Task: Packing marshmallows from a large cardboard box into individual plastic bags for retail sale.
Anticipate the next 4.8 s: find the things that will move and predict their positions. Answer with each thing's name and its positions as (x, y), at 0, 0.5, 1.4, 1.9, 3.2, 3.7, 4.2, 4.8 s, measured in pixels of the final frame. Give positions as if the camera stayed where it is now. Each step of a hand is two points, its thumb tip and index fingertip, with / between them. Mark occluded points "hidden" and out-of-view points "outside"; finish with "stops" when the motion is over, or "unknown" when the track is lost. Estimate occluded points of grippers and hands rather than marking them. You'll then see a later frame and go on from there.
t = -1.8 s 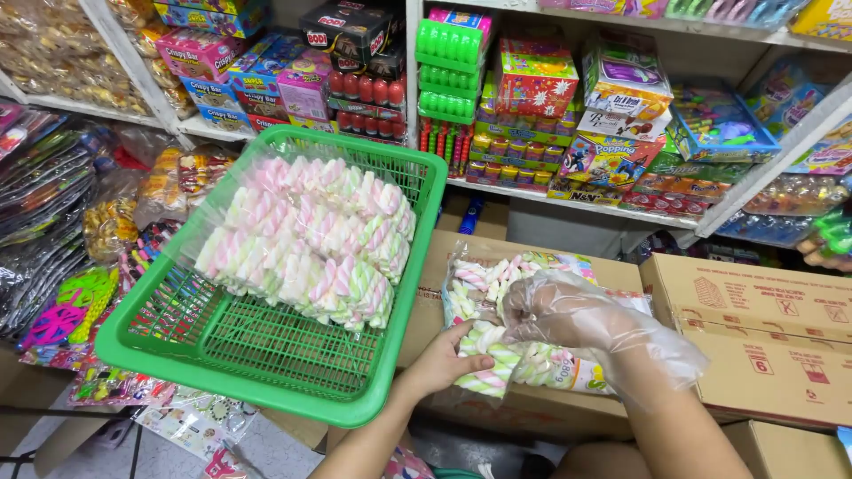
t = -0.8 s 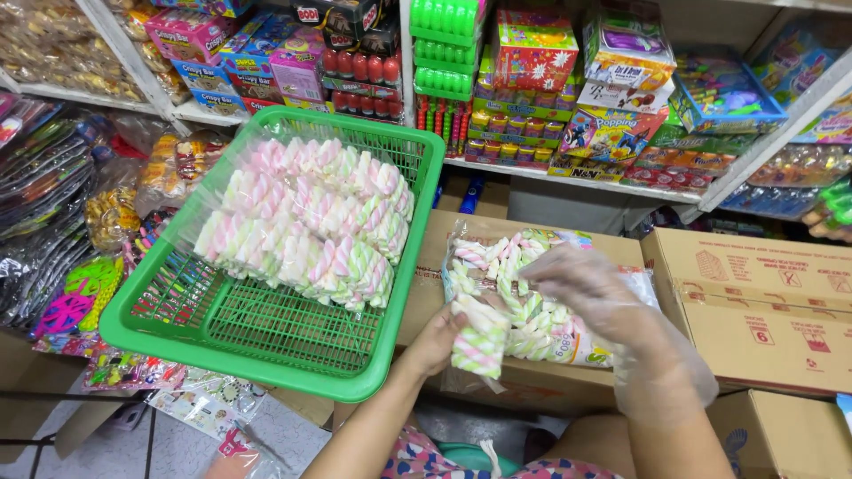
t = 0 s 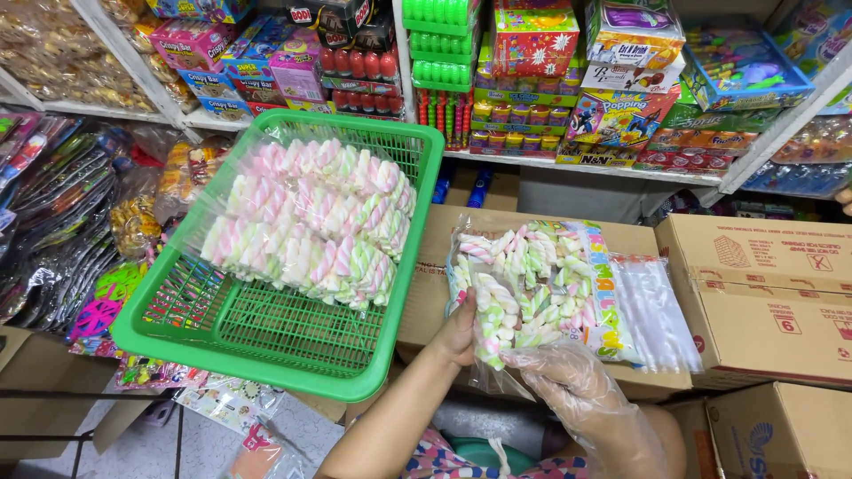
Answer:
small clear bag filled with marshmallows: (494, 323) (499, 331) (499, 355) (449, 379) (482, 344) (469, 343) (487, 335) (494, 337)
left hand: (471, 290)/(518, 281) (478, 301)/(526, 295) (483, 323)/(523, 322) (435, 363)/(446, 345) (493, 345)/(488, 316) (471, 347)/(472, 315) (491, 345)/(489, 311) (501, 333)/(503, 305)
right hand: (527, 376)/(509, 359) (526, 369)/(506, 352) (532, 367)/(510, 345) (539, 272)/(515, 244) (498, 320)/(488, 303) (518, 320)/(521, 306) (522, 315)/(510, 295) (497, 313)/(495, 311)

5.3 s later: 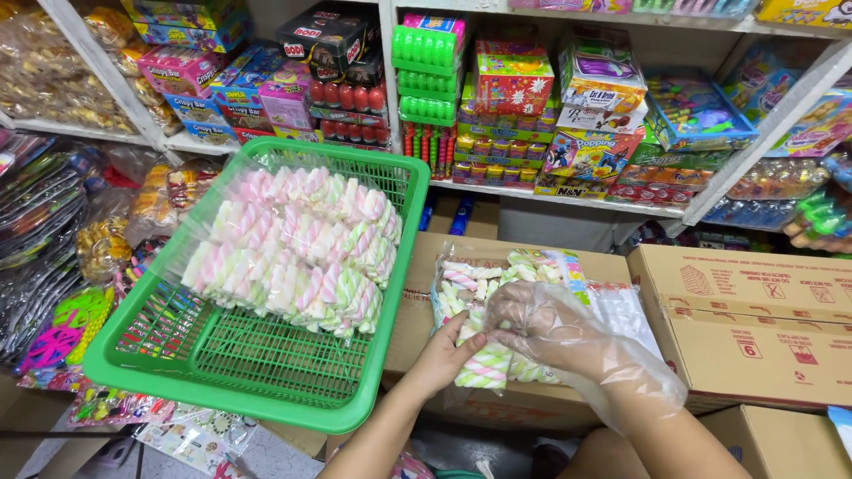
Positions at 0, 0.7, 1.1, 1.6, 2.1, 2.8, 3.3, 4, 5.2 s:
small clear bag filled with marshmallows: (483, 354) (488, 364) (490, 360) (483, 323) (509, 290) (522, 287) (524, 333) (485, 408) (146, 334)
left hand: (483, 336)/(467, 310) (485, 315)/(497, 313) (483, 305)/(498, 309) (500, 269)/(505, 264) (506, 329)/(486, 309) (473, 334)/(469, 312) (519, 350)/(522, 315) (485, 378)/(488, 366) (137, 308)/(132, 297)
right hand: (487, 336)/(492, 330) (521, 341)/(515, 332) (518, 320)/(519, 321) (500, 294)/(502, 295) (543, 259)/(547, 255) (555, 235)/(561, 256) (542, 270)/(536, 257) (498, 408)/(498, 368) unknown

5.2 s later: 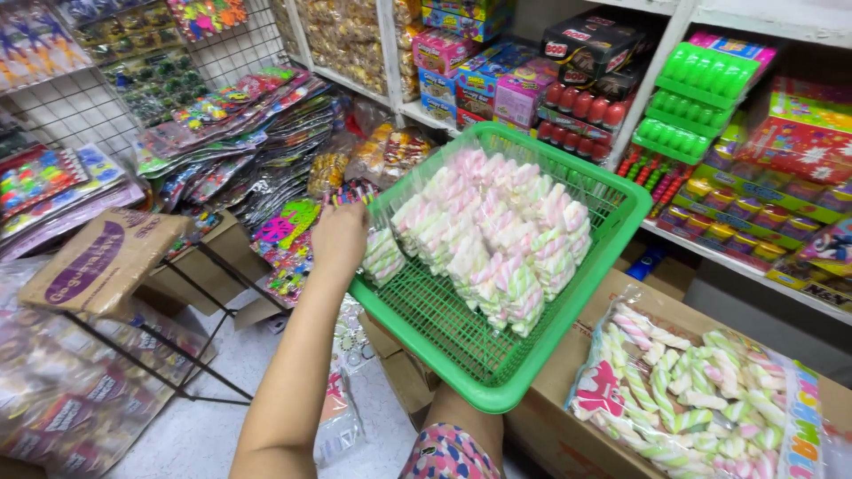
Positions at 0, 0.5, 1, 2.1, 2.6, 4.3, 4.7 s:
small clear plastic bag: hidden hidden outside outside outside (603, 444) (601, 451)
left hand: (363, 229)/(364, 220) (502, 320)/(509, 297) (572, 475)/(576, 468) outside outside (601, 420)/(592, 426) (598, 421)/(593, 431)

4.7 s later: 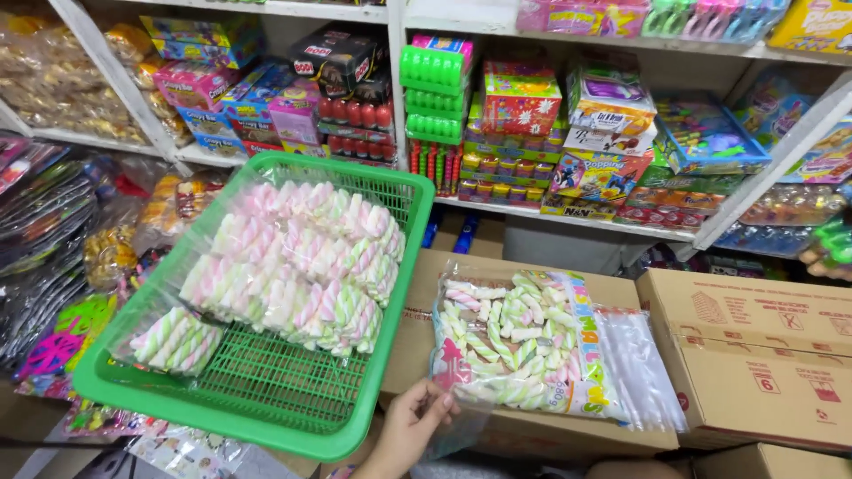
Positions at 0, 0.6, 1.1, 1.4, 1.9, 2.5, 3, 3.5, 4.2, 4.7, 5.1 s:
small clear plastic bag: (459, 420) (438, 417) (437, 421) (429, 419) (439, 396) (461, 394) (465, 399) (468, 415) (461, 405) (440, 392) (418, 408)
bunch of pink and white marshmallows: hidden hidden hidden hidden (510, 329) (520, 333) (515, 349) (506, 336) (494, 334) hidden hidden
left hand: (449, 395)/(448, 406) (421, 385)/(427, 384) (429, 386)/(428, 390) (425, 385)/(424, 390) (433, 360)/(438, 365) (467, 360)/(461, 358) (469, 365)/(467, 364) (471, 353)/(489, 351) (473, 350)/(469, 354) (450, 351)/(445, 352) (418, 355)/(419, 358)
right hand: (757, 421)/(744, 376) (510, 306)/(513, 304) (546, 338)/(529, 321) (530, 343)/(519, 338) (505, 337)/(505, 326) (506, 342)/(506, 334) (509, 365)/(516, 347) (505, 343)/(514, 339) (503, 335)/(491, 321) (496, 318)/(498, 308) (497, 307)/(499, 312)

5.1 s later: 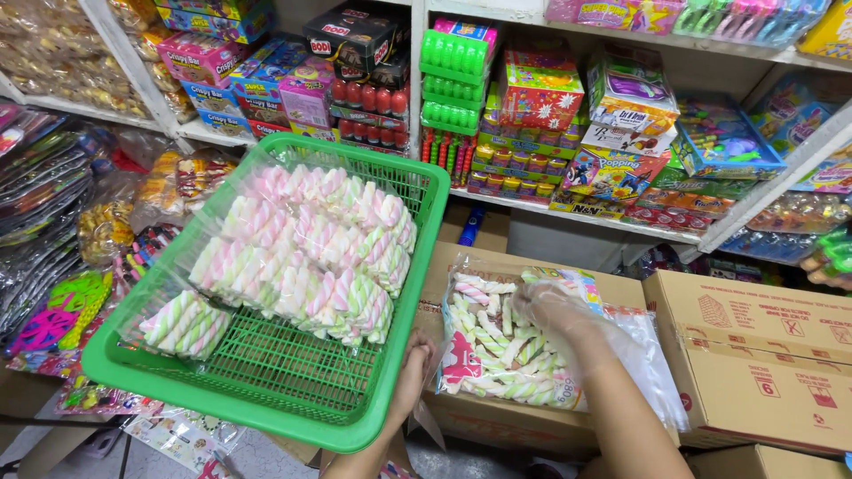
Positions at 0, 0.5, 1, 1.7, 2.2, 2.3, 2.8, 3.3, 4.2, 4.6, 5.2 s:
small clear plastic bag: (429, 399) (420, 390) (436, 387) (447, 387) (460, 391) (460, 393) (475, 410) (482, 419) (492, 398) (486, 388) (452, 406)
bunch of pale white marshmallows: hidden hidden (491, 281) (526, 276) (535, 319) (528, 319) hidden hidden (504, 364) (496, 347) (459, 371)
left hand: (428, 347)/(430, 350) (423, 346)/(427, 364) (437, 356)/(436, 355) (452, 357)/(452, 357) (466, 359)/(468, 358) (467, 363)/(467, 360) (474, 355)/(491, 358) (493, 373)/(492, 350) (492, 337)/(494, 333) (493, 367)/(490, 340) (468, 391)/(465, 359)
right hand: (513, 302)/(513, 307) (539, 322)/(517, 327) (509, 298)/(501, 288) (519, 292)/(527, 268) (525, 337)/(540, 340) (520, 338)/(531, 339) (512, 370)/(518, 335) (521, 352)/(519, 348) (509, 342)/(506, 348) (509, 325)/(504, 321) (532, 338)/(525, 329)

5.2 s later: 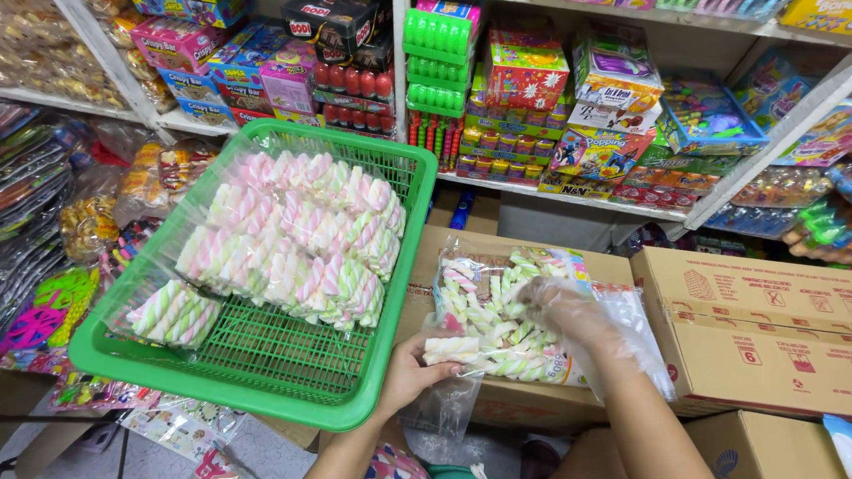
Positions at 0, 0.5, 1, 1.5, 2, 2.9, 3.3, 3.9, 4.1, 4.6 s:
small clear plastic bag: (446, 383) (451, 385) (464, 387) (471, 386) (471, 382) (477, 384) (486, 387) (450, 374) (442, 374) (441, 368)
large printed bag of marshmallows: (514, 313) (514, 313) (514, 313) (514, 313) (514, 313) (514, 313) (514, 313) (514, 313) (511, 308) (500, 296)
bunch of pale white marshmallows: (451, 350) (459, 347) (475, 351) (485, 356) (484, 352) (488, 356) (497, 361) (456, 353) (447, 352) (447, 346)
bunch of green twisted marshmallows: hidden hidden (499, 302) (505, 327) (498, 326) (491, 338) (497, 345) (457, 334) (449, 333) (448, 327)
left hand: (461, 369)/(458, 338) (467, 365)/(463, 340) (483, 370)/(481, 354) (491, 369)/(491, 357) (489, 365)/(490, 344) (492, 365)/(482, 353) (500, 375)/(501, 346) (463, 365)/(456, 330) (455, 364)/(450, 327) (453, 360)/(444, 324)
right hand: (523, 314)/(516, 307) (500, 328)/(490, 321) (501, 318)/(497, 296) (524, 336)/(516, 310) (521, 330)/(511, 310) (510, 325)/(500, 316) (508, 335)/(505, 330) (580, 320)/(604, 293) (584, 300)/(596, 295) (568, 272)/(571, 280)

